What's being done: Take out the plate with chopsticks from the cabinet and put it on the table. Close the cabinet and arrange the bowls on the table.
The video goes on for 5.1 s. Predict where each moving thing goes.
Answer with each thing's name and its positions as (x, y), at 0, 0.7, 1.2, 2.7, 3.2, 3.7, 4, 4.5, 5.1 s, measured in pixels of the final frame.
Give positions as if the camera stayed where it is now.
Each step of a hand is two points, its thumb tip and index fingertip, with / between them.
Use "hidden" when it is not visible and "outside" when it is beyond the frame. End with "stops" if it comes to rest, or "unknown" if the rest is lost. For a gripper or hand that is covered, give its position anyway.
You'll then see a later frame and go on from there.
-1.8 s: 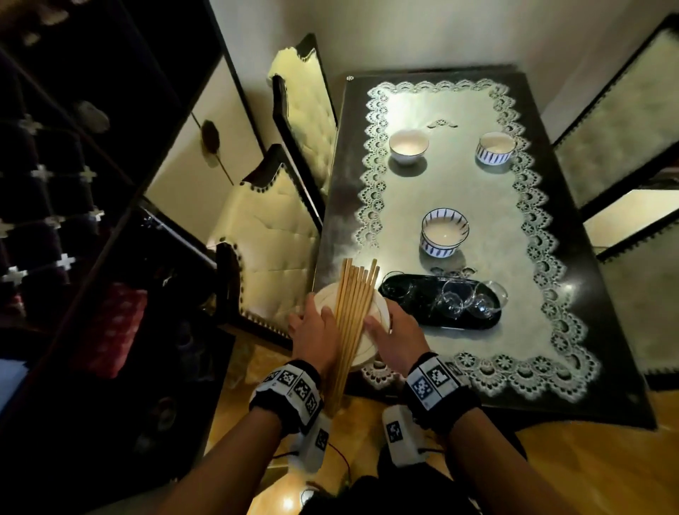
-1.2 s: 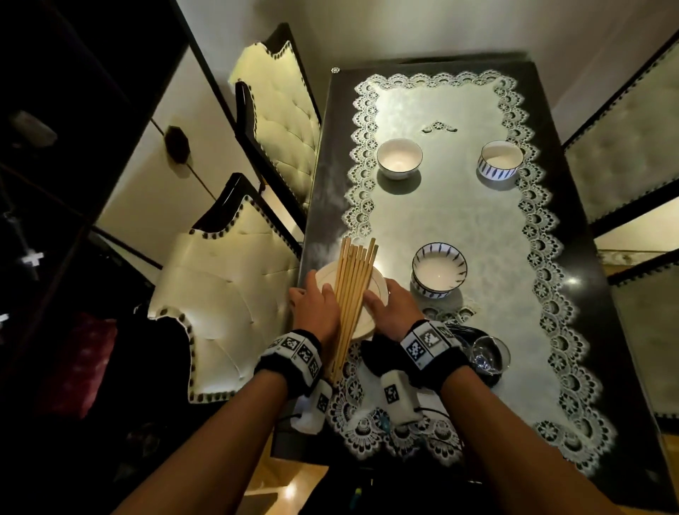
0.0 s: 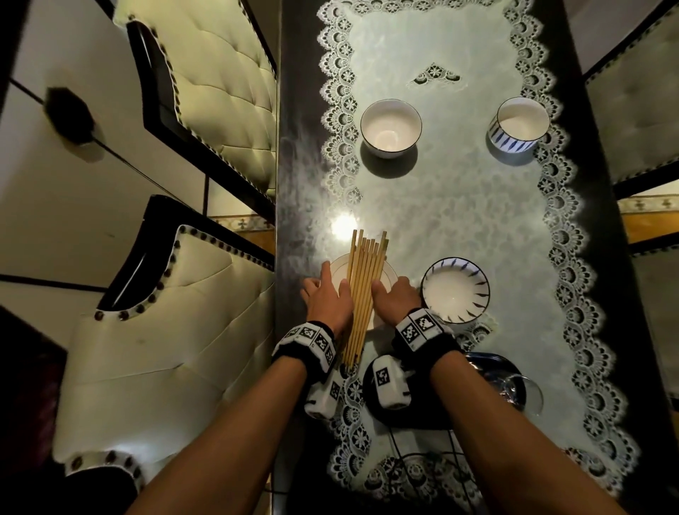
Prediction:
white rimmed plate: (363, 290) (462, 130) stops
bundle of wooden chopsticks: (362, 292) (462, 133) stops
white cabinet door: hidden hidden (212, 254) (228, 207) (238, 191) (300, 217) (339, 243) (443, 347) (543, 335)
white cabinet door: (335, 109) (335, 109) (335, 109) (335, 109) (366, 132) (442, 201) (512, 251) outside outside
left hand: (343, 278)/(326, 260) (346, 215)/(336, 218) (328, 233)/(328, 234) (276, 206)/(275, 204) (286, 199)/(290, 196) (361, 246)/(374, 238) (407, 280)/(423, 264) (521, 395)/(540, 375) (626, 374)/(633, 352)
right hand: (376, 277)/(398, 281) (394, 196)/(393, 202) (383, 190)/(380, 199) (350, 141)/(352, 146) (392, 182)/(414, 179) (449, 289)/(468, 280) (481, 307)/(498, 318) (554, 401)/(572, 407) (653, 377)/(669, 371)

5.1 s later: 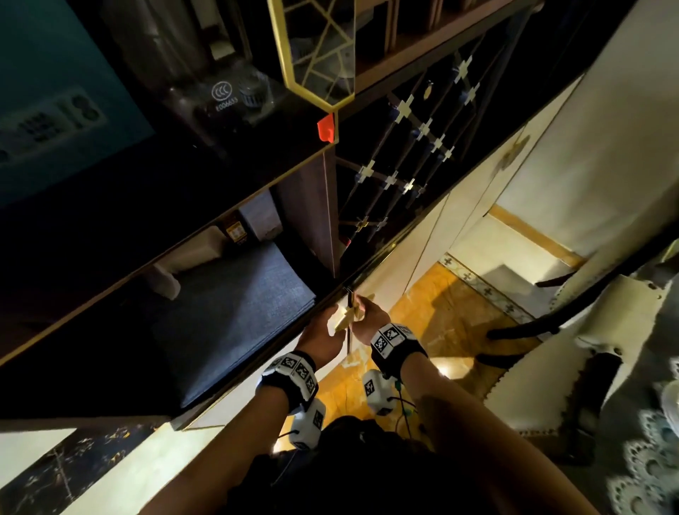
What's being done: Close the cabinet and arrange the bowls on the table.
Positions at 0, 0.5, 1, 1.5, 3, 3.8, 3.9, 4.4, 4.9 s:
bowl with dark inner stripes: (142, 275) (142, 275) (142, 275) (142, 275) (369, 251) (330, 242) (333, 234) (393, 231) (430, 242)
dark-rimmed bowl with plain white inside: hidden hidden hidden hidden hidden hidden (321, 279) (332, 269) (332, 269)
white cabinet door: (260, 388) (230, 288) (230, 288) (230, 288) hidden hidden hidden hidden hidden
white cabinet door: (395, 271) (305, 163) (305, 163) (305, 163) hidden hidden hidden hidden hidden
left hand: (343, 329)/(336, 307) (333, 262)/(341, 257) (337, 248)/(341, 246) (357, 268)/(358, 267) (357, 275)/(350, 267) (318, 288)/(310, 279) (316, 288)/(310, 281) (323, 284)/(319, 276) (337, 273)/(333, 270)
right hand: (355, 313)/(360, 296) (357, 258)/(350, 258) (365, 238)/(362, 240) (398, 263)/(396, 266) (378, 269)/(387, 273) (348, 265)/(344, 261) (350, 258)/(348, 255) (402, 272)/(409, 268) (440, 279)/(453, 286)

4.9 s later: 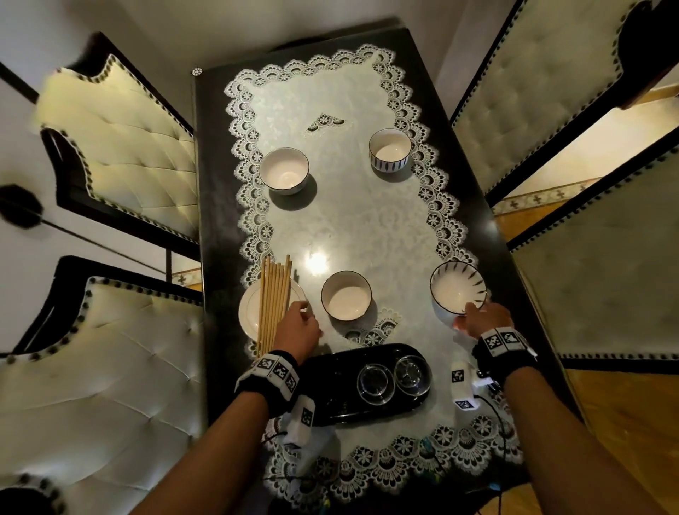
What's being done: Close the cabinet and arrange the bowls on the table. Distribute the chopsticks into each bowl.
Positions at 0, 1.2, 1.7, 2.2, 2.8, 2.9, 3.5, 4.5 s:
white rimmed plate: (271, 310) (271, 306) (298, 283) (340, 250) (421, 255) stops
bundle of wooden chopsticks: (273, 304) (267, 313) (293, 292) (337, 259) (417, 237) stops
bowl with dark inner stripes: (457, 288) (444, 292) stops
dark-rimmed bowl with plain white inside: (346, 296) (344, 302) (361, 283) (379, 249) (333, 271) (333, 275) (341, 287) (387, 329)
left hand: (311, 316)/(307, 303) (235, 327)/(235, 306) (256, 300)/(258, 286) (297, 263)/(295, 248) (296, 267)/(305, 262) (298, 273)/(307, 268) (316, 296)/(323, 275) (391, 302)/(395, 290)
right hand: (463, 309)/(481, 312) (365, 313)/(371, 312) (385, 296)/(387, 302) (406, 264)/(404, 265) (357, 279)/(352, 275) (357, 282)/(354, 276) (360, 291)/(360, 293) (470, 276)/(468, 283)

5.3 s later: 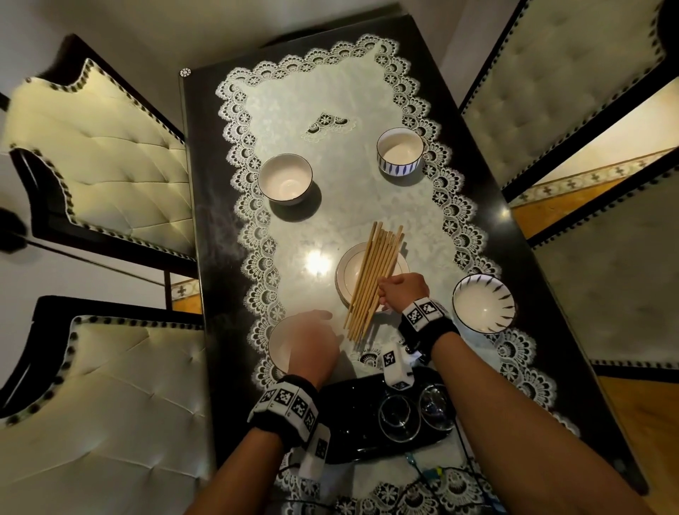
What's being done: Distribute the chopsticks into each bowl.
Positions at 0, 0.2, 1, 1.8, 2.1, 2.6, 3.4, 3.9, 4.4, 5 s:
pair of wooden chopsticks: hidden (379, 279) (295, 320) (321, 286) (322, 276) (325, 259) (405, 240) stops
pair of wooden chopsticks: hidden hidden hidden hidden hidden hidden hidden hidden (259, 262) (254, 242)
left hand: (325, 324)/(331, 313) (319, 326)/(325, 315) (292, 300)/(294, 297) (259, 309)/(265, 312) (256, 309)/(263, 314) (239, 299)/(244, 298) (219, 270)/(224, 260) (231, 264)/(238, 256) (254, 245)/(261, 253) (247, 222)/(251, 236)
right hand: (378, 282)/(379, 291) (373, 281)/(374, 290) (296, 321)/(301, 321) (320, 282)/(321, 295) (322, 274)/(324, 288) (318, 240)/(327, 253) (248, 245)/(254, 258) (258, 242)/(260, 254) (255, 257)/(258, 263) (287, 250)/(293, 258)

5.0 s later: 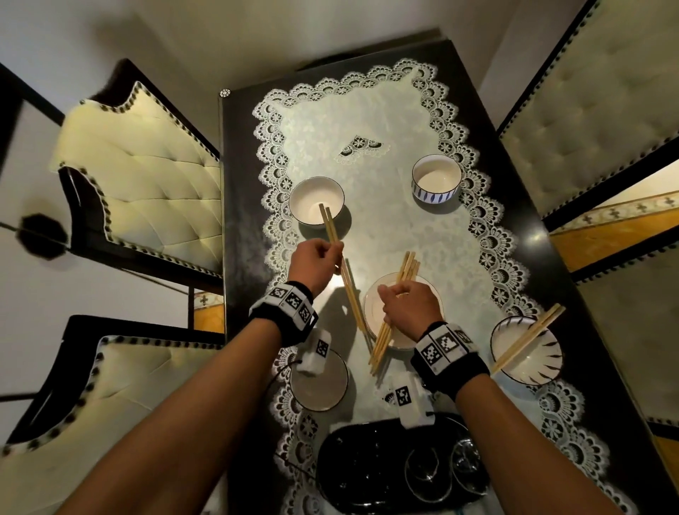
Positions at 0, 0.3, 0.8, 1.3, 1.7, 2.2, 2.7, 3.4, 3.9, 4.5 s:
pair of wooden chopsticks: (343, 268) (345, 251) (354, 217) (352, 193) (336, 206) stops
pair of wooden chopsticks: hidden hidden hidden hidden hidden hidden (421, 271) (380, 227) (340, 229) (290, 260)
left hand: (339, 242)/(340, 259) (337, 221)/(338, 237) (340, 189)/(342, 207) (336, 162)/(340, 182) (327, 171)/(321, 176) (383, 240)/(379, 236) (415, 270)/(415, 268) (375, 234)/(379, 241) (335, 239)/(338, 236) (282, 265)/(271, 256)
right hand: (380, 285)/(384, 294) (404, 310)/(409, 324) (423, 324)/(430, 345) (421, 298)/(432, 310) (414, 280)/(422, 286) (413, 272)/(415, 279) (425, 260)/(426, 266) (398, 311)/(399, 319) (370, 383)/(371, 390) (334, 424)/(335, 436)

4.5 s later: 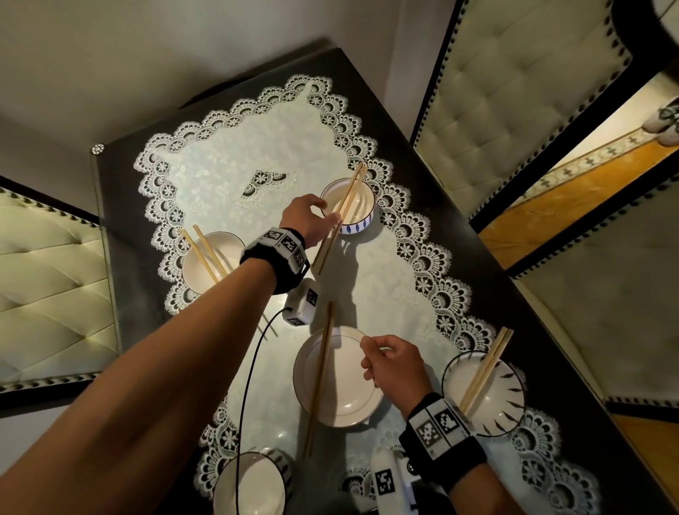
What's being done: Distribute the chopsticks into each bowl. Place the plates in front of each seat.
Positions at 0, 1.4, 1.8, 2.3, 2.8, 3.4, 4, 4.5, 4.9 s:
white rimmed plate: (339, 376) (339, 376) (339, 376) (339, 376) (339, 376) (434, 265) (418, 272) (424, 275) (443, 261)
pair of wooden chopsticks: (339, 218) (486, 141) stops
pair of wooden chopsticks: (319, 377) (376, 277) (374, 302) (374, 304) (385, 298) (367, 253) stops
left hand: (337, 214)/(327, 209) (379, 281)/(372, 285) (372, 299)/(370, 312) (372, 300)/(371, 316) (374, 274)/(365, 284) (416, 264)/(400, 254) (400, 275)/(387, 265) (400, 282)/(391, 269) (405, 272)/(395, 258)
right hand: (364, 336)/(363, 346) (412, 288)/(411, 296) (412, 288)/(409, 295) (417, 290)/(412, 297) (444, 278)/(440, 286) (459, 271)/(464, 274) (449, 281)/(455, 275) (460, 282)/(464, 275) (477, 287)/(475, 285)

